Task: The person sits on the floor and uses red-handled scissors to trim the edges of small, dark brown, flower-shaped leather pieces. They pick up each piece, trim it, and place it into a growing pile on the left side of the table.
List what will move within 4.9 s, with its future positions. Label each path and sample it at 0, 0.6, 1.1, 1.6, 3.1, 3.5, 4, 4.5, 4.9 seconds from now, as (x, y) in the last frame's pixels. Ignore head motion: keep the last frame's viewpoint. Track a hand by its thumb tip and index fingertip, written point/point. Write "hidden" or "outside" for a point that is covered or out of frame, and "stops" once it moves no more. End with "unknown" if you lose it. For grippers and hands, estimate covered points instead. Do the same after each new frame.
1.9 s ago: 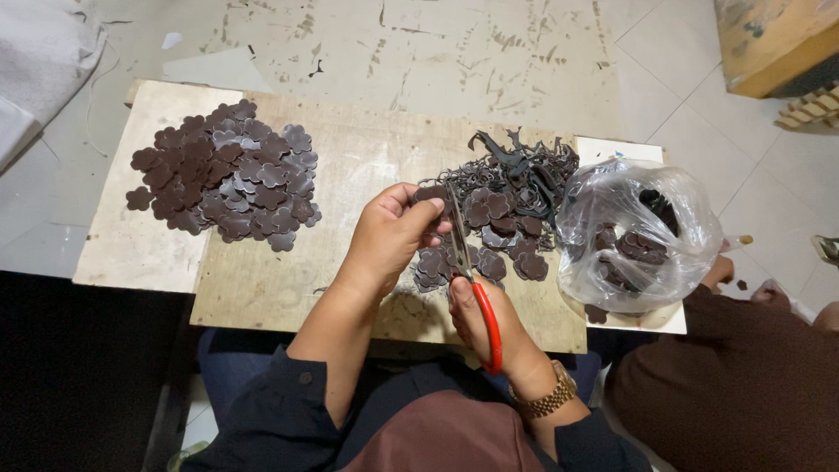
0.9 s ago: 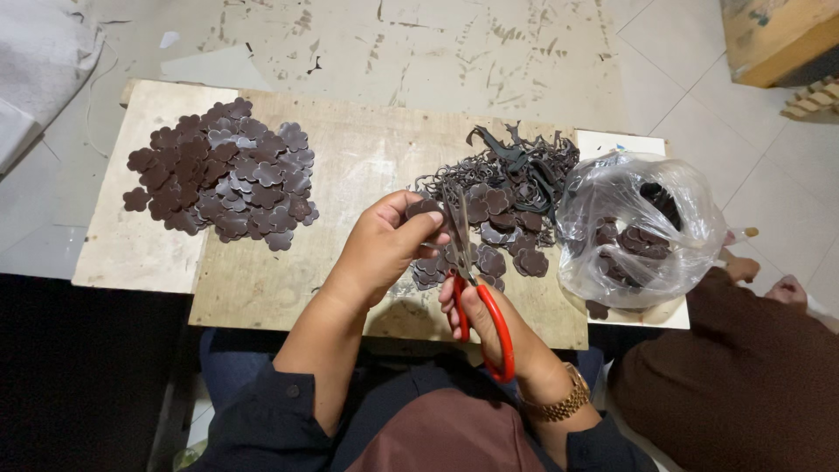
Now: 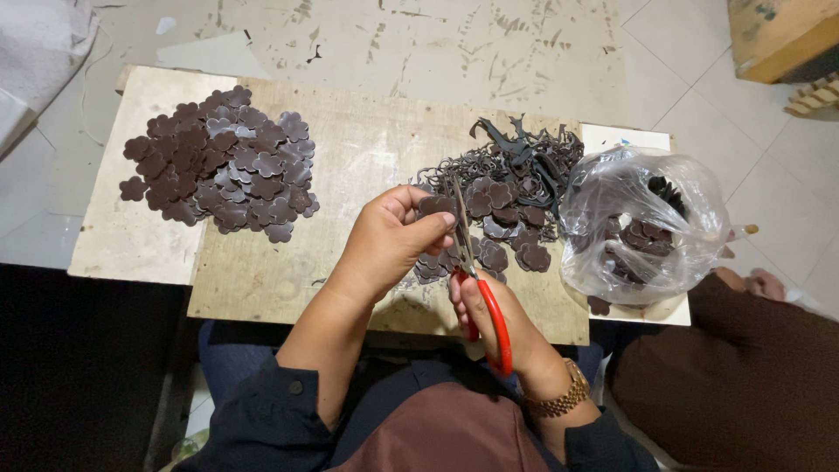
brown leather flower piece: (437, 208) (441, 201) (448, 203) (451, 201) (453, 205) (451, 208) (457, 213) stops
left hand: (448, 216)/(445, 212) (443, 216)/(444, 195) (447, 216)/(441, 209) (452, 212)/(445, 211) (457, 219)/(450, 206) (449, 209)/(446, 196) (455, 216)/(447, 207) stops
right hand: (469, 279)/(459, 303) (469, 281)/(453, 296) (467, 281)/(452, 293) (469, 281)/(450, 292) (474, 279)/(456, 300) (474, 281)/(451, 300) (481, 285)/(446, 298) stops

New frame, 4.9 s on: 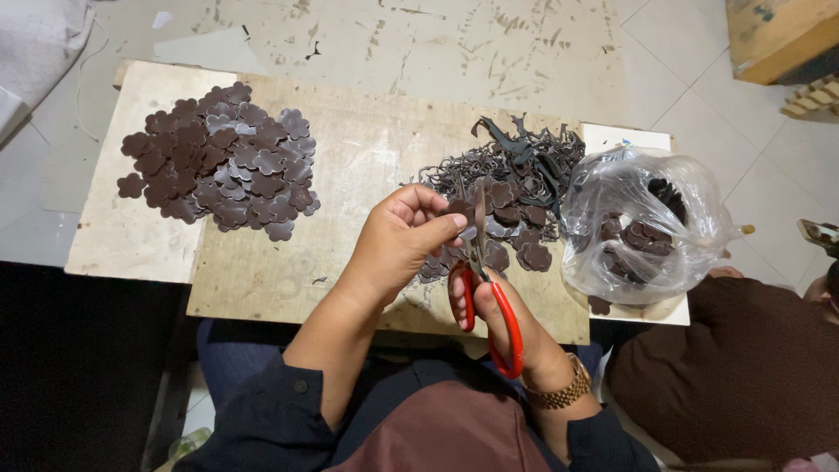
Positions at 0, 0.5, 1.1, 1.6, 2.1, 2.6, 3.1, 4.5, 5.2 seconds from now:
brown leather flower piece: (460, 214) (461, 214) (465, 218) (455, 211) (447, 215) (445, 216) (431, 206) stops
left hand: (458, 219)/(449, 211) (460, 217)/(451, 213) (464, 223)/(456, 225) (452, 211)/(458, 205) (447, 207)/(448, 216) (446, 209)/(446, 216) (443, 205)/(444, 204) (438, 213)/(435, 192) (443, 219)/(433, 193)
right hand: (486, 286)/(457, 301) (493, 283)/(452, 303) (481, 271)/(462, 292) (481, 269)/(467, 294) (472, 277)/(453, 295) (472, 275)/(460, 303) (473, 273)/(463, 299) (466, 278)/(462, 304) (468, 278)/(456, 299)

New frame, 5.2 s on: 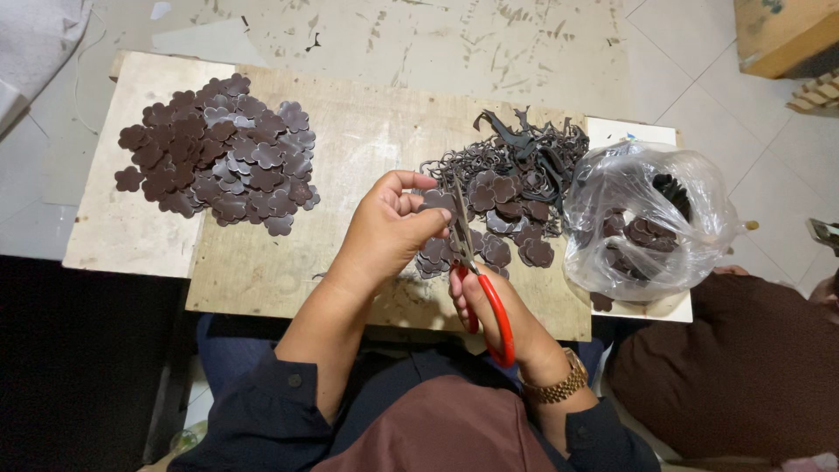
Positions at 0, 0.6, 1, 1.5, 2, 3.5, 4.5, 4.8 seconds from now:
brown leather flower piece: (437, 205) (435, 206) (433, 204) (435, 206) (435, 207) (459, 220) stops
left hand: (444, 214)/(434, 188) (443, 216)/(433, 187) (440, 214)/(430, 184) (442, 216)/(430, 187) (439, 215)/(425, 186) (458, 225)/(455, 226) (455, 222)/(459, 217) (450, 214)/(454, 214)

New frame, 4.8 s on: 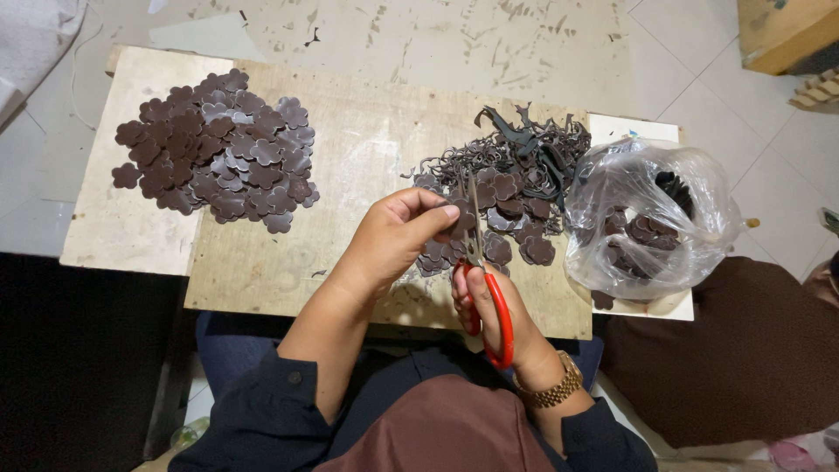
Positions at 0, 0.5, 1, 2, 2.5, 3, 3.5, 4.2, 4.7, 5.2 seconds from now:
brown leather flower piece: (456, 216) (442, 215) (435, 211) (436, 208) (427, 203) stops
left hand: (450, 211)/(454, 211) (440, 203)/(438, 210) (439, 207)/(435, 213) (438, 208)/(436, 212) (432, 204)/(430, 204) (436, 211)/(432, 213) (437, 210)/(434, 215) (432, 209)/(430, 192) (436, 207)/(432, 200) (437, 212)/(432, 204)
right hand: (477, 268)/(465, 299) (473, 268)/(467, 305) (468, 277)/(450, 296) stops

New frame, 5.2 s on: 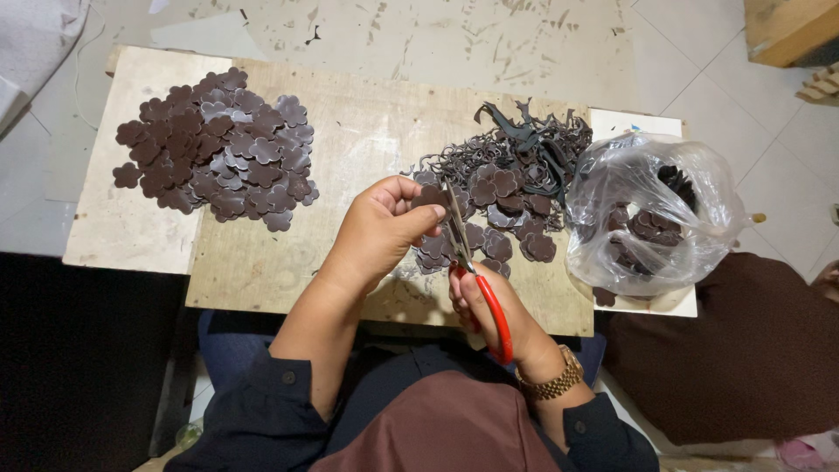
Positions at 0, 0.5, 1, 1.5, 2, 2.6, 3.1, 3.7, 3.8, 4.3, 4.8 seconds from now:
red-handled scissors: (468, 266) (473, 264) (469, 267) (466, 266) (465, 265) (465, 266) (466, 267) (466, 270) (466, 270) (482, 263) (508, 276)
brown leather flower piece: (430, 199) (428, 201) (433, 206) (434, 206) (433, 207) (431, 208) (431, 208) (425, 208) (424, 208) (425, 209) (259, 151)
left hand: (437, 209)/(432, 201) (433, 211)/(437, 206) (442, 213)/(442, 217) (446, 210)/(445, 214) (444, 211)/(447, 214) (446, 211)/(446, 217) (446, 212)/(447, 217) (439, 216)/(441, 214) (438, 216)/(440, 214) (420, 211)/(433, 210) (283, 150)/(224, 130)
right hand: (467, 272)/(460, 298) (475, 275)/(453, 292) (467, 277)/(449, 295) (467, 273)/(449, 294) (466, 272)/(446, 293) (466, 273)/(444, 292) (465, 274)/(452, 297) (466, 276)/(459, 302) (466, 275)/(458, 302) (482, 273)/(470, 296) (506, 283)/(495, 299)

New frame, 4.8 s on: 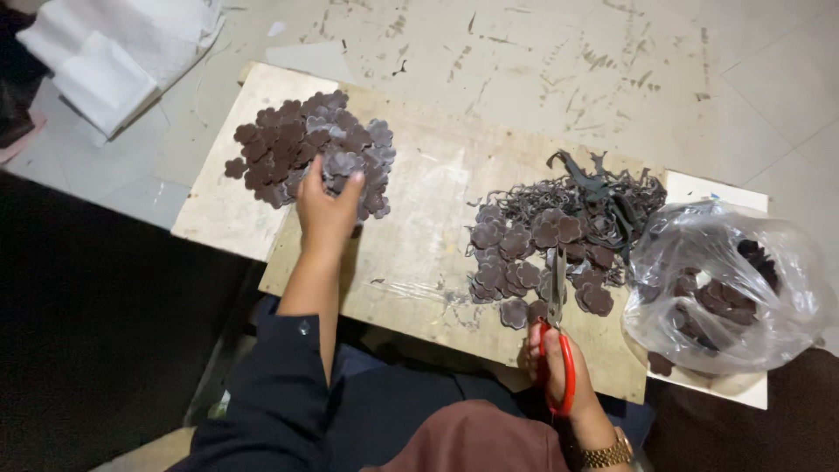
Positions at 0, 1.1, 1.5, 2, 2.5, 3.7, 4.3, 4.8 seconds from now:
red-handled scissors: (553, 324) (559, 286) (558, 288) (554, 289) (559, 290) (557, 283) (552, 285) (550, 284)
brown leather flower piece: hidden (481, 237) (481, 237) (481, 237) (480, 237) (498, 241) (518, 250) (508, 251)
left hand: (361, 167)/(315, 142) (480, 241)/(472, 220) (487, 249)/(475, 226) (487, 250)/(475, 226) (486, 246)/(478, 226) (478, 240)/(482, 226) (499, 261)/(504, 252) (482, 257)/(488, 253)
right hand: (550, 331)/(536, 345) (524, 302)/(536, 293) (527, 303)/(539, 292) (524, 301)/(538, 291) (527, 302)/(541, 291) (524, 300)/(539, 288) (520, 301)/(533, 290) (517, 303)/(530, 292)

